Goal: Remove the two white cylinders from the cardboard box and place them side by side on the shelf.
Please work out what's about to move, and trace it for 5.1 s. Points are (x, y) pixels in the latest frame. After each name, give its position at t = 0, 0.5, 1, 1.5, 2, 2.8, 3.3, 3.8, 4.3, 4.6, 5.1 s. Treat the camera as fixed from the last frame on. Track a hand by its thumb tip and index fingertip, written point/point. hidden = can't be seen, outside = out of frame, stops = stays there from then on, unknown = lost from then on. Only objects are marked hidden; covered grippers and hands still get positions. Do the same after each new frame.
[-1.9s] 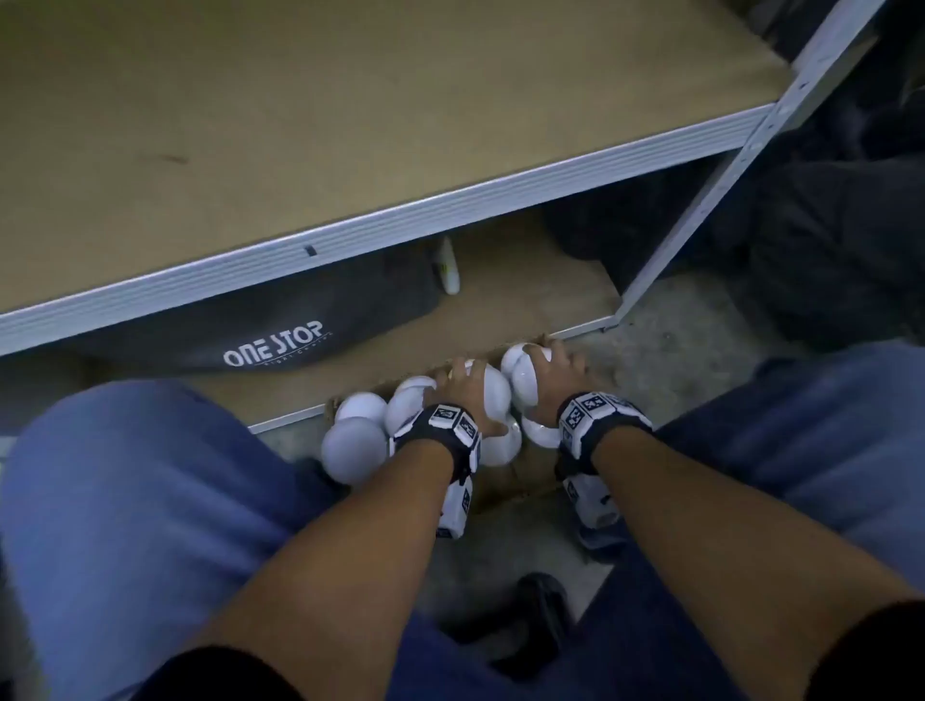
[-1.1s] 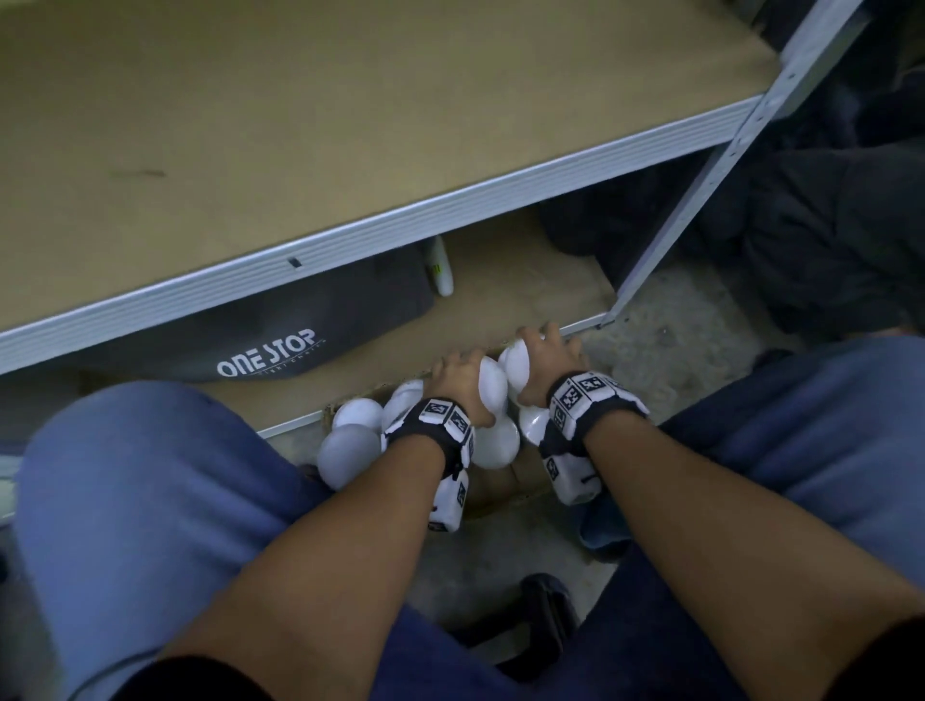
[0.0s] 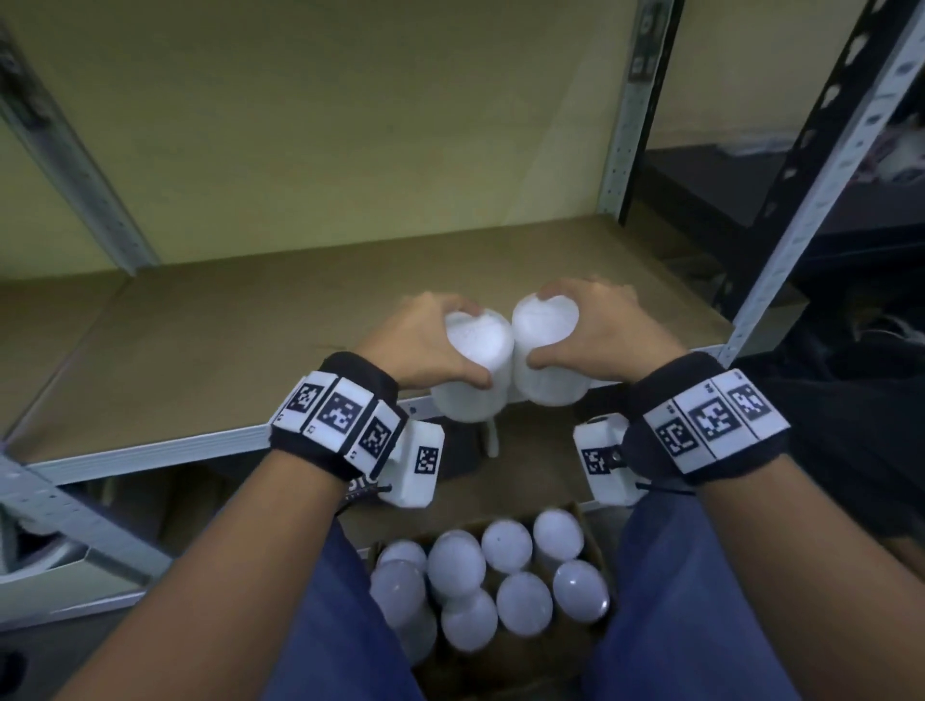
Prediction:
white cylinder: (474, 364) (461, 343) (462, 343) (465, 341) (474, 315) (492, 259) (491, 229) (490, 225) (480, 227) stops
white cylinder: (548, 348) (526, 333) (529, 334) (523, 334) (530, 312) (532, 251) (525, 224) stops
left hand: (492, 379)/(482, 313) (479, 351)/(467, 300) (475, 343)/(468, 298) (458, 333)/(467, 318) (463, 308)/(474, 294) (480, 242)/(492, 232) (479, 215)/(489, 207) (495, 214)/(486, 188) (479, 240)/(468, 207) (451, 339)/(445, 306) (403, 515)/(402, 485)
right hand: (529, 358)/(541, 295) (501, 336)/(514, 289) (522, 329)/(525, 297) (533, 329)/(520, 312) (538, 302)/(525, 287) (548, 239)/(536, 231) (534, 214)/(526, 208) (524, 222)/(526, 199) (524, 240)/(528, 218) (494, 318)/(496, 288) (462, 495)/(462, 476)

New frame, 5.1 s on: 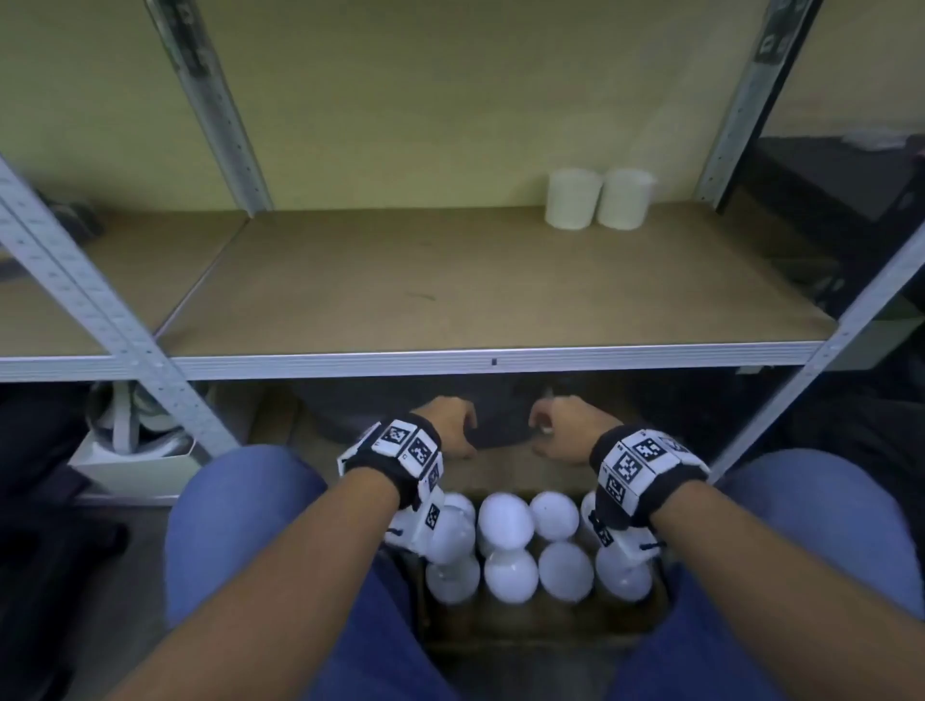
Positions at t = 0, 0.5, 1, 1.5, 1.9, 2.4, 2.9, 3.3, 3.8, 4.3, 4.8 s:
white cylinder: (448, 535) (455, 525) (455, 538) (456, 525) (463, 476) (487, 411) (476, 316) (475, 305) (476, 304) (472, 277) (467, 236)
white cylinder: (506, 522) (502, 521) (500, 532) (498, 521) (504, 469) (553, 399) (543, 309) (540, 307) (537, 305) (526, 276) (515, 234)
left hand: (474, 455)/(474, 430) (462, 542)/(455, 485) (469, 571)/(458, 504) (466, 552)/(458, 492) (466, 498)/(467, 438) (496, 427)/(508, 365) (501, 318)/(489, 269) (497, 301)/(484, 267) (466, 290)/(479, 287) (466, 263)/(475, 259) (465, 220)/(471, 218)
right hand: (532, 446)/(532, 430) (503, 532)/(505, 477) (496, 559)/(495, 485) (497, 540)/(495, 483) (507, 483)/(504, 420) (554, 419)/(546, 352) (533, 307)/(546, 264) (527, 308)/(542, 258) (551, 295)/(540, 281) (533, 263)/(530, 250) (518, 221)/(518, 209)

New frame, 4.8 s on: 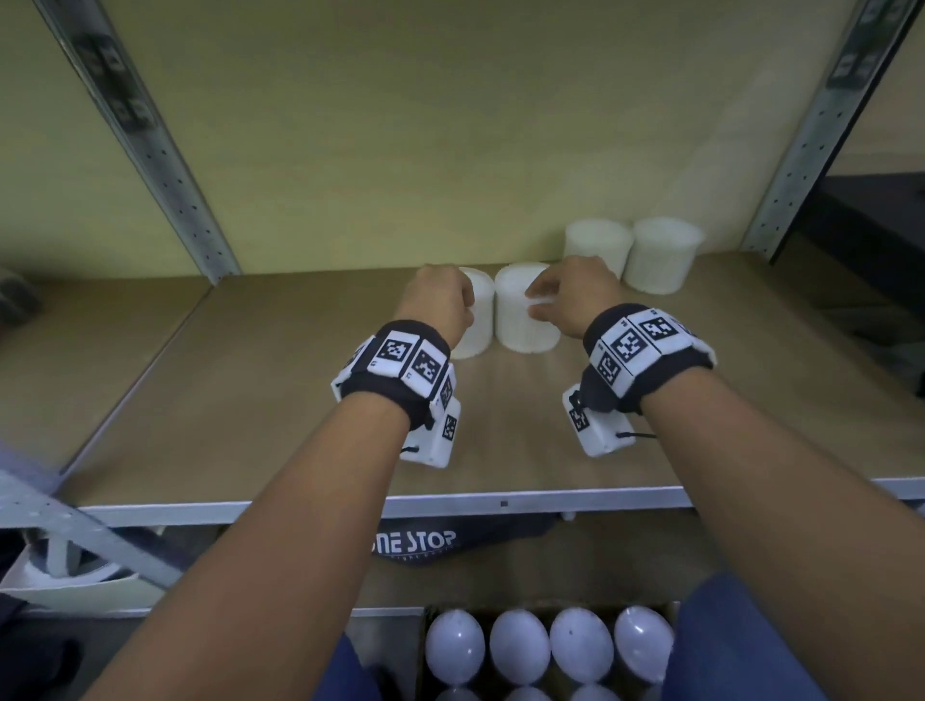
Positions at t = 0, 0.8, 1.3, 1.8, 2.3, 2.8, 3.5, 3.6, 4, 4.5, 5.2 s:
white cylinder: (467, 311) (476, 266) (468, 265) stops
white cylinder: (526, 306) (524, 261) (531, 263) stops
white cylinder: (594, 694) (594, 694) (594, 694) (594, 694) (594, 694) (594, 694) outside outside outside (615, 643) (554, 493)
white cylinder: outside outside outside outside outside outside outside outside outside (688, 667) (707, 542)
left hand: (461, 307)/(470, 301) (471, 252)/(479, 248) (492, 293)/(490, 268) (558, 443)/(553, 402) (612, 649)/(607, 606) outside/(613, 687) outside outside outside/(623, 700) outside/(629, 615) (600, 578)/(595, 451)
right hand: (530, 307)/(529, 288) (550, 257)/(539, 253) (561, 307)/(561, 278) (638, 465)/(630, 429) (680, 638)/(678, 606) outside/(682, 671) outside outside outside/(650, 676) outside/(677, 614) (684, 573)/(669, 442)

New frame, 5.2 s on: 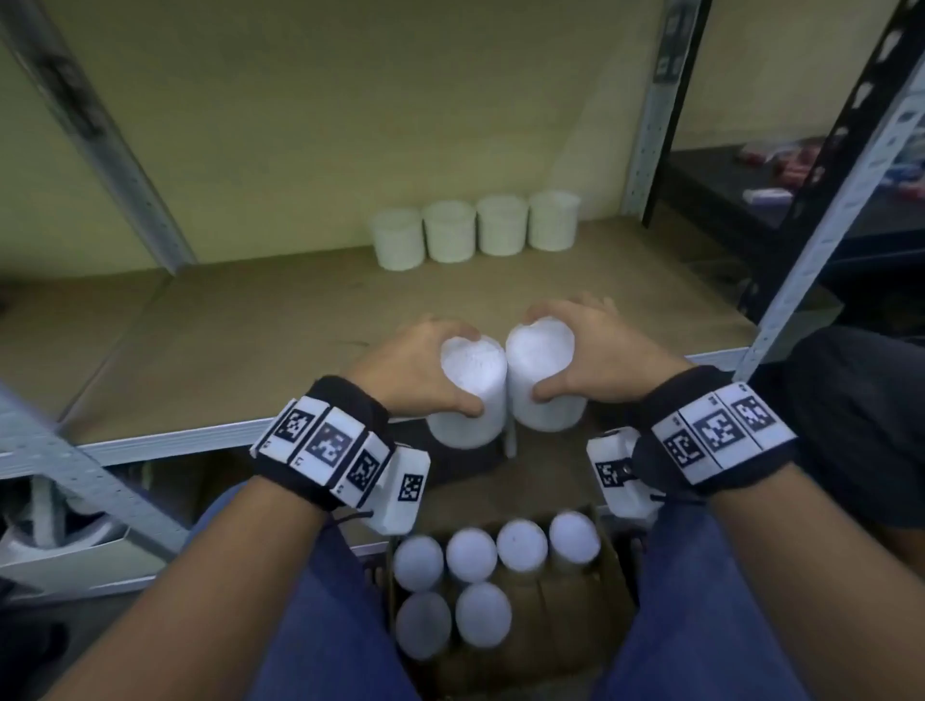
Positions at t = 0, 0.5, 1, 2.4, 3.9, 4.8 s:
white cylinder: (468, 390) (398, 352) (399, 352) (311, 306) (294, 244) (288, 251)
white cylinder: (545, 373) (461, 341) (461, 340) (362, 293) (335, 238) (343, 244)
left hand: (481, 407)/(480, 335) (414, 361)/(400, 311) (419, 352)/(405, 305) (297, 299)/(315, 285) (284, 246)/(298, 233) (359, 381)/(362, 353)
right hand: (533, 395)/(526, 321) (448, 358)/(443, 307) (459, 363)/(452, 303) (374, 294)/(366, 280) (351, 247)/(343, 235) (416, 386)/(410, 358)

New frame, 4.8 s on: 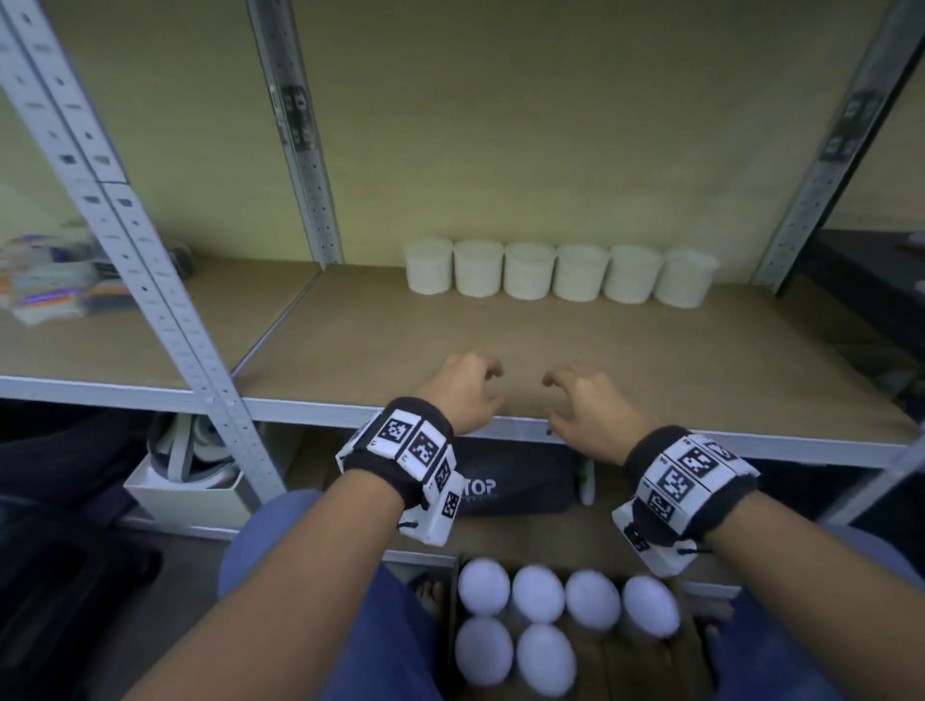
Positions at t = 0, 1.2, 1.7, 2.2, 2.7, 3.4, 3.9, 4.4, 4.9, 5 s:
white cylinder: (484, 650) (490, 657) (488, 662) (501, 633) (536, 528) (550, 387) (548, 373) (551, 371) (570, 366) (586, 363)
white cylinder: (546, 659) (537, 661) (536, 667) (556, 636) (592, 524) (626, 377) (611, 372) (612, 369) (634, 366) (651, 364)
left hand: (501, 393)/(502, 368) (508, 669)/(508, 619) (494, 662)/(502, 628) (519, 657)/(514, 589) (544, 573)/(551, 503) (585, 392)/(569, 337) (584, 369)/(563, 331) (565, 358)/(566, 349) (586, 352)/(589, 345) (602, 347)/(605, 340)
right hand: (551, 409)/(544, 382) (526, 673)/(525, 625) outside/(528, 659) (552, 665)/(539, 600) (595, 562)/(576, 496) (618, 377)/(624, 335) (602, 365)/(612, 332) (626, 367)/(610, 352) (652, 358)/(638, 344) (668, 356)/(654, 342)

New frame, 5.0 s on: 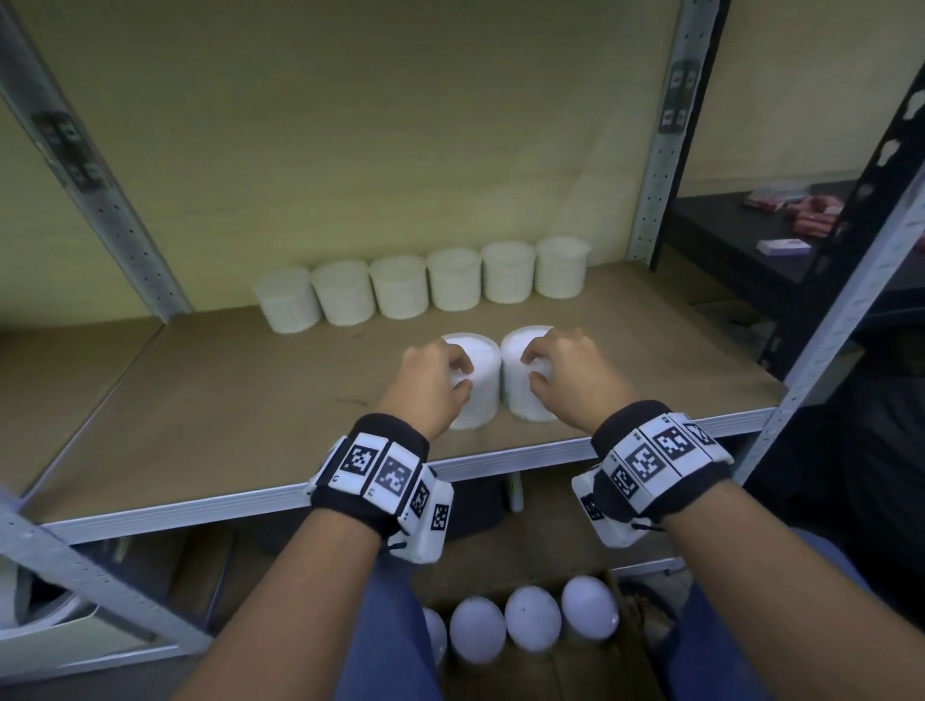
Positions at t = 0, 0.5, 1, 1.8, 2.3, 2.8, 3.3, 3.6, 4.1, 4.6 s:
white cylinder: (471, 380) (524, 344) (531, 321) (531, 306) (523, 301) (523, 301) (523, 301) (523, 301) hidden hidden
white cylinder: (530, 373) (579, 336) (580, 309) (578, 295) (584, 293) (584, 293) (584, 293) hidden hidden hidden
left hand: (466, 374)/(470, 364) (529, 335)/(526, 327) (538, 307)/(534, 299) (533, 292)/(530, 284) (551, 303)/(545, 282) (561, 423)/(562, 422) (543, 588)/(546, 571) (545, 624)/(542, 584) (540, 624)/(547, 584) (545, 643)/(551, 588)
right hand: (535, 370)/(521, 355) (587, 331)/(577, 320) (590, 302)/(581, 292) (585, 285)/(578, 277) (577, 307)/(574, 291) (613, 456)/(606, 454) (605, 577)/(604, 568) (587, 608)/(584, 572) (586, 645)/(566, 577) (589, 630)/(583, 578)

